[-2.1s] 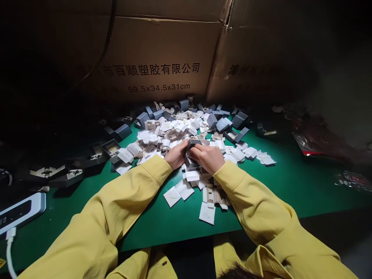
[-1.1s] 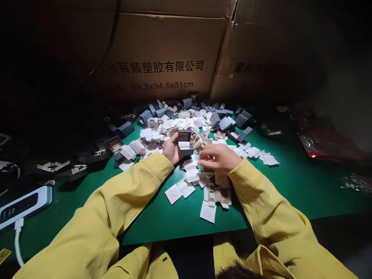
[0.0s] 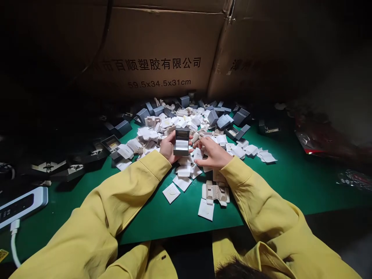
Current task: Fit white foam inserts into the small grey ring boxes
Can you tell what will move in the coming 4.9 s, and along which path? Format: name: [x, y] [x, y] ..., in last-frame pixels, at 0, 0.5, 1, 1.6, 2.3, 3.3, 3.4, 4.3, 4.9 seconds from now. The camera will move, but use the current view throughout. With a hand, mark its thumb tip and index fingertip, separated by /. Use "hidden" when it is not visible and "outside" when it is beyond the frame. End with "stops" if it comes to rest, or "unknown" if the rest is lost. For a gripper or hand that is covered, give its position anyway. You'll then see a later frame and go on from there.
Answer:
small grey ring box: [182, 142] [187, 144] [192, 148] [194, 149] [193, 150] [193, 151] [194, 150] [188, 147] [184, 142]
left hand: [177, 130]/[190, 133] [181, 132]/[193, 132] [188, 138]/[196, 135] [191, 141]/[198, 136] unknown
right hand: [196, 160]/[199, 151] [208, 139]/[201, 134] [202, 142]/[197, 140] [200, 143]/[195, 140] [199, 144]/[199, 145] [199, 143]/[200, 145] [199, 143]/[200, 143] [207, 137]/[211, 146] [202, 139]/[210, 151]

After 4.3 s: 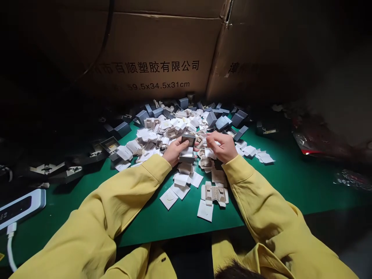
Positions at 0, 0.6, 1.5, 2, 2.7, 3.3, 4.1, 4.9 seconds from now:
small grey ring box: [187, 148] [184, 144] [183, 144] [180, 143] [177, 140] [175, 140] [177, 144] [182, 150]
white foam insert: hidden hidden hidden hidden [186, 168] [188, 166] [202, 144] [200, 145]
left hand: [192, 142]/[192, 140] [185, 136]/[188, 137] [184, 136]/[187, 137] [179, 134]/[189, 138] [176, 132]/[186, 135] [174, 132]/[183, 133] [177, 134]/[187, 136] [184, 139]/[194, 138]
right hand: [206, 138]/[210, 147] [201, 140]/[209, 152] [206, 138]/[213, 150] [206, 142]/[213, 151] [207, 148]/[205, 158] [191, 169]/[188, 164] [207, 141]/[202, 135] [204, 152]/[198, 134]

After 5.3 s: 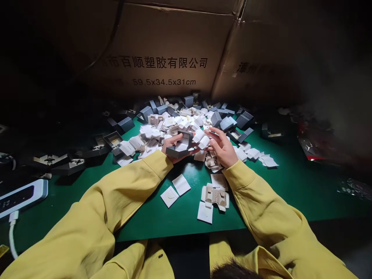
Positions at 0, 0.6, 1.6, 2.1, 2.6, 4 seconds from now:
small grey ring box: [180, 145] [183, 149] [184, 150] [188, 147] [192, 146] [191, 145]
left hand: [184, 134]/[193, 135] [187, 138]/[196, 138] [189, 140]/[197, 141] [190, 137]/[194, 134] [195, 143]/[195, 132] [195, 144]/[192, 132]
right hand: [210, 141]/[209, 129] [204, 148]/[205, 136] [203, 148]/[203, 134] [205, 146]/[206, 135] [203, 146]/[205, 135] [196, 157]/[193, 152]

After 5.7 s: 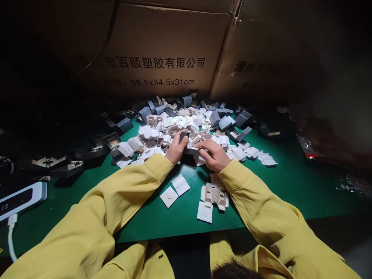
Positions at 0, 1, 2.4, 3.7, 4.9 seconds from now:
left hand: [189, 137]/[188, 132] [196, 148]/[195, 134] [196, 147]/[196, 135] [197, 147]/[198, 136] [195, 144]/[199, 136]
right hand: [199, 151]/[194, 148] [196, 152]/[195, 147] [194, 154]/[195, 148] [194, 155]/[195, 154] [189, 163]/[191, 155]

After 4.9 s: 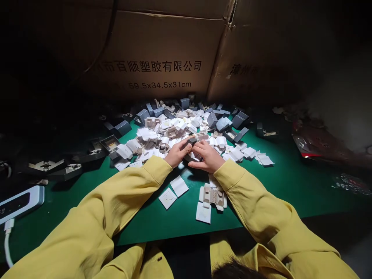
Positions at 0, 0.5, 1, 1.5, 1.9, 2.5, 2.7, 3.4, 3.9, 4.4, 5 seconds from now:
left hand: [193, 145]/[196, 137] [192, 144]/[194, 135] [192, 145]/[195, 137] [190, 145]/[192, 132] [191, 146]/[193, 131] [193, 146]/[195, 133] [193, 145]/[193, 132] [194, 146]/[196, 134] [196, 148]/[196, 135] [194, 146]/[194, 134] [189, 141]/[189, 133]
right hand: [187, 164]/[189, 156] [189, 161]/[188, 152] [189, 161]/[187, 154] [192, 153]/[192, 147] [195, 151]/[194, 146] [194, 154]/[193, 150] [194, 152]/[194, 147] [196, 153]/[194, 150] [195, 156]/[194, 155] [192, 156]/[191, 157] [189, 156]/[186, 151]

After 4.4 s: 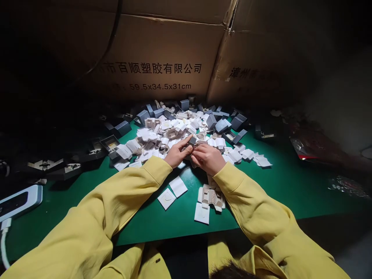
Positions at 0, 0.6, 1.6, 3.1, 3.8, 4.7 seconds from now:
small grey ring box: [193, 145] [189, 145] [190, 144] [198, 143] [200, 146] [250, 112]
left hand: [194, 147]/[194, 135] [189, 142]/[188, 134] [189, 141]/[191, 137] [195, 153]/[195, 136] [195, 157]/[197, 140] [250, 116]/[259, 105]
right hand: [191, 157]/[190, 158] [189, 157]/[185, 152] [193, 152]/[191, 146] [198, 147]/[196, 145] [202, 151]/[203, 148] [250, 123]/[253, 117]

